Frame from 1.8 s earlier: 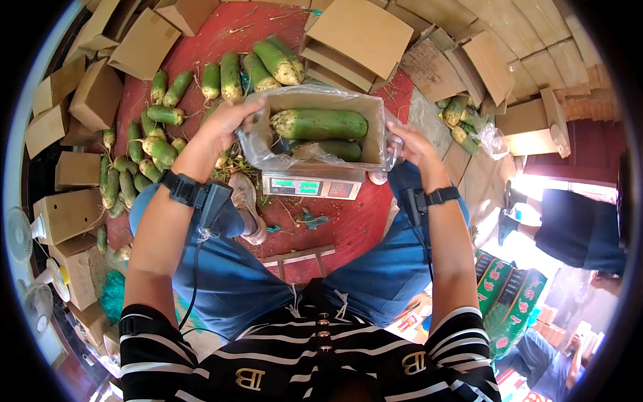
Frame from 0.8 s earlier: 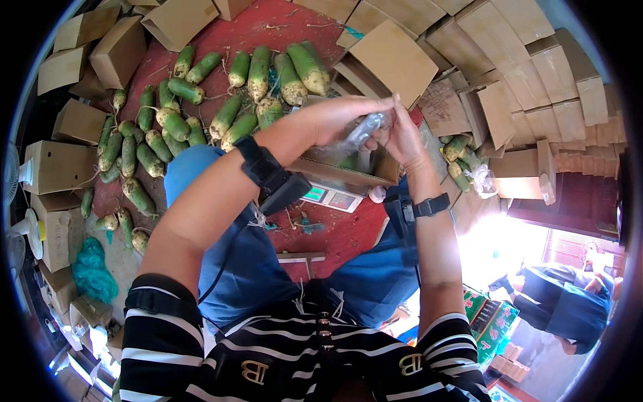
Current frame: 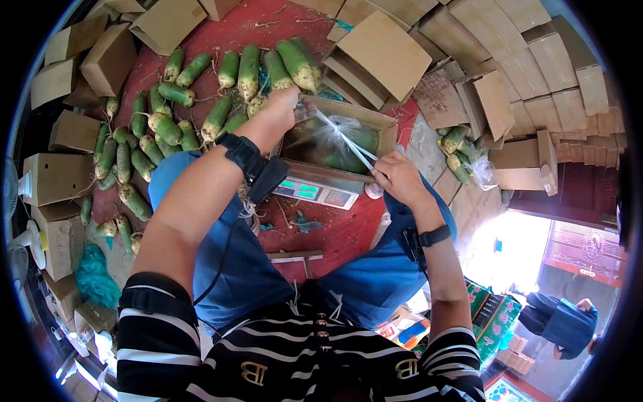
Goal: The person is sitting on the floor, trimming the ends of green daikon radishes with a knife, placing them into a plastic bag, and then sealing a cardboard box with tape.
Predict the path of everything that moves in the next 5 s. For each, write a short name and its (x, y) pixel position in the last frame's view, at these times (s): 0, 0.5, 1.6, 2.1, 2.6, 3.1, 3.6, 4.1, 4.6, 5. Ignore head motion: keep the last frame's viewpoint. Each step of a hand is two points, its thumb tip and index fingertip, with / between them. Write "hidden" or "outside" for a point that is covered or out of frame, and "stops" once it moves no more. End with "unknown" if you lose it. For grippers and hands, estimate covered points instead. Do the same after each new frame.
left hand: (298, 88)/(301, 94) (357, 104)/(357, 121) (322, 159)/(321, 155) (324, 160)/(313, 156) (288, 136)/(279, 119) (295, 133)/(286, 120) (301, 133)/(295, 123) (326, 156)/(315, 135) (321, 160)/(302, 151) (318, 149)/(315, 127)
right hand: (376, 174)/(380, 174) (377, 117)/(356, 115) (348, 164)/(356, 165) (347, 158)/(350, 159) (380, 152)/(390, 152) (351, 152)/(361, 150) (352, 151)/(362, 150) (349, 155)/(361, 153) (356, 169)/(363, 171) (348, 162)/(364, 143)

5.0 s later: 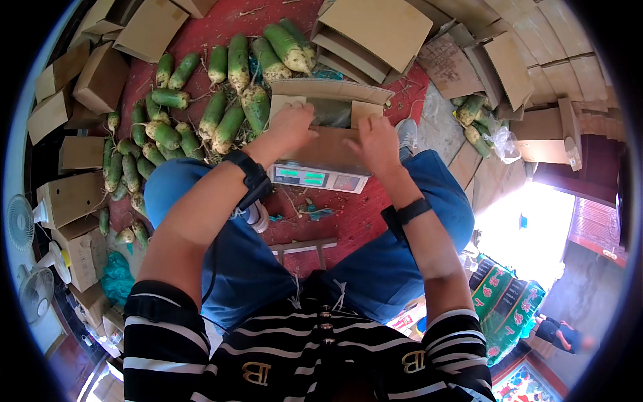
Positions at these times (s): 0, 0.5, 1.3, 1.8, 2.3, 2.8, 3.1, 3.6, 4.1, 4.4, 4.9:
brown cardboard box: (327, 127) (332, 128) (323, 130) (318, 129) (332, 135) (338, 133) (339, 129) (347, 125) (345, 136) (343, 133) (336, 130)
blue and orange tape dispenser: hidden hidden hidden hidden hidden hidden hidden hidden (434, 323) (433, 318) (509, 262)
left hand: (314, 136)/(308, 112) (324, 107)/(329, 82) (324, 143)/(328, 109) (321, 149)/(321, 165) (325, 122)/(308, 121) (325, 138)/(298, 117) (326, 140)/(306, 116) (326, 146)/(331, 134) (327, 140)/(330, 122) (325, 146)/(324, 133) (331, 154)/(330, 130)
right hand: (347, 146)/(363, 124) (350, 165)/(356, 132) (351, 123)/(359, 98) (345, 118)/(350, 96) (339, 162)/(359, 131) (336, 165)/(358, 132) (333, 165)/(355, 132) (334, 165)/(353, 132) (452, 311)/(452, 313) (432, 313)/(439, 313) (510, 271)/(502, 263)

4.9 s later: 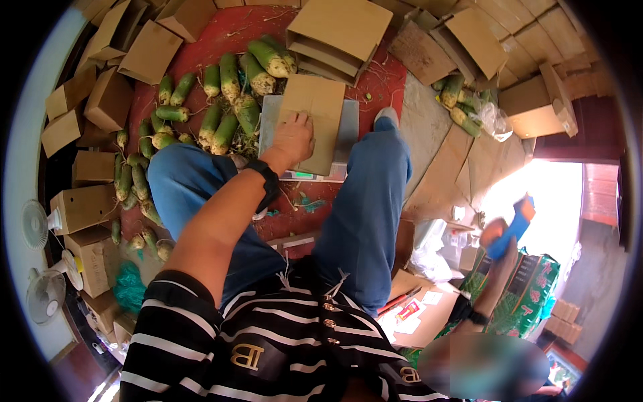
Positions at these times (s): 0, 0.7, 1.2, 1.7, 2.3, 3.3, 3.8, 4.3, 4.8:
brown cardboard box: (310, 119) (300, 116) (295, 121) (295, 121) (316, 134) (305, 132) (299, 128) (300, 126) (299, 121)
blue and orange tape dispenser: (508, 228) (308, 77) (312, 82) (305, 85) (322, 92) (318, 92) (322, 92) (340, 95) (342, 96)
left hand: (309, 142)/(307, 120) (314, 140)/(310, 121) (282, 74)/(292, 78) (280, 78)/(284, 82) (292, 101)/(291, 105) (286, 86)/(283, 90) (331, 137)/(320, 113) (339, 149)/(321, 115) (338, 145)/(321, 113)
right hand: (511, 236)/(502, 231) (311, 71)/(316, 80) (314, 76)/(322, 82) (307, 80)/(315, 84) (322, 85)/(333, 93) (318, 87)/(331, 97) (316, 85)/(333, 94) (340, 90)/(347, 98) (347, 91)/(348, 100)

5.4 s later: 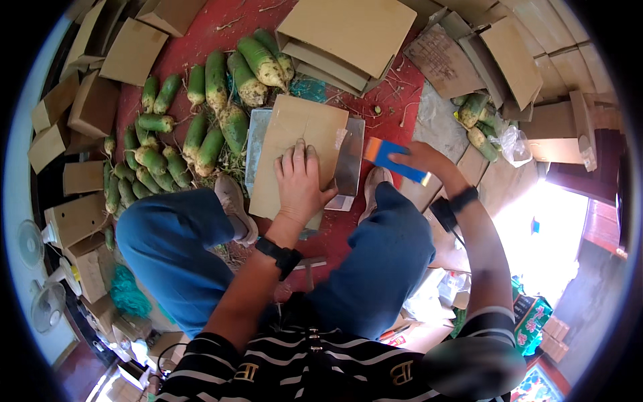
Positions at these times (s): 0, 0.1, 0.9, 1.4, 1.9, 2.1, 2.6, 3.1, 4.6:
brown cardboard box: (299, 156) (300, 155) (301, 153) (304, 153) (304, 153) (304, 153) (305, 158) (316, 154) (284, 147)
blue and orange tape dispenser: (396, 161) (377, 151) (395, 134) (382, 192) (288, 198) (307, 208) (312, 199) (316, 200) (309, 175)
left hand: (330, 183)/(313, 148) (331, 183)/(314, 148) (330, 184)/(313, 149) (303, 158)/(318, 149) (244, 167)/(248, 168) (226, 162)/(230, 166) (275, 179)/(267, 176) (284, 156)/(286, 160) (300, 215)/(282, 191)
right hand: (393, 158)/(407, 160) (367, 148)/(385, 149) (387, 126)/(402, 126) (407, 210)/(402, 191) (296, 202)/(312, 201) (309, 206)/(328, 212) (307, 197)/(329, 202) (315, 198)/(332, 201) (315, 171)/(324, 176)

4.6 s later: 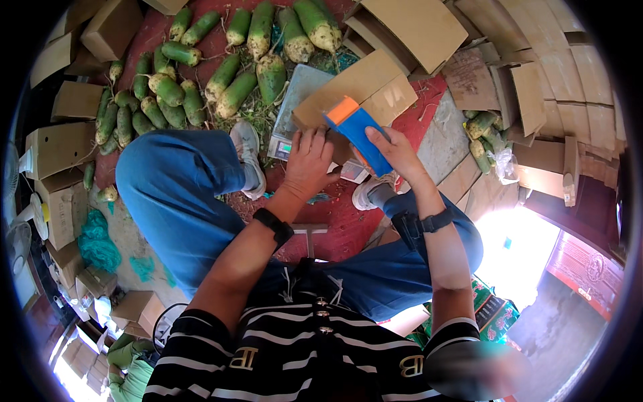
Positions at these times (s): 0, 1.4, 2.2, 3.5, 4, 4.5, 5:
brown cardboard box: (357, 100) (366, 96) (359, 103) (351, 100) (369, 94) (350, 96) (350, 96)
blue and orange tape dispenser: (359, 135) (353, 125) (361, 166) (415, 106) (434, 119) (388, 170) (403, 127)
left hand: (336, 171)/(330, 143) (333, 162)/(325, 134) (329, 162)/(323, 134) (326, 161)/(322, 129) (372, 120)/(358, 106) (364, 126)/(365, 129) (313, 23)/(309, 30)
right hand: (370, 131)/(368, 141) (357, 118)/(358, 128) (356, 149)/(366, 159) (395, 105)/(399, 112) (442, 149)/(431, 134) (402, 192)/(400, 183) (418, 131)/(414, 138)

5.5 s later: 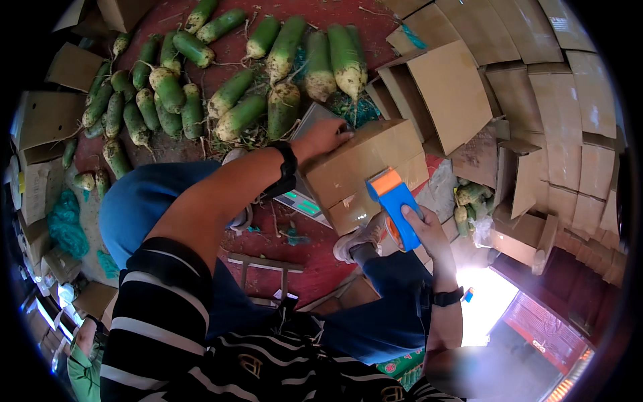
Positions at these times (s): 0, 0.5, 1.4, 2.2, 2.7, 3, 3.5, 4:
brown cardboard box: (362, 173) (362, 175) (369, 163) (370, 165) (380, 168) (382, 169) (365, 161) (360, 169)
blue and orange tape dispenser: (396, 208) (393, 212) (389, 201) (400, 246) (371, 212) (427, 192) (398, 183) (410, 166)
left hand: (350, 135)/(341, 133) (356, 134)/(353, 137) (351, 220)/(356, 179) (350, 217)/(357, 175) (351, 217)/(370, 176) (350, 215)/(366, 173) (350, 216)/(365, 177) (341, 185)/(312, 176)
right hand: (406, 209)/(398, 215) (404, 214)/(397, 220) (401, 199)/(393, 206) (406, 245)/(404, 251) (374, 195)/(377, 200) (415, 196)/(411, 203) (382, 181)/(384, 191) (403, 176)/(406, 177)

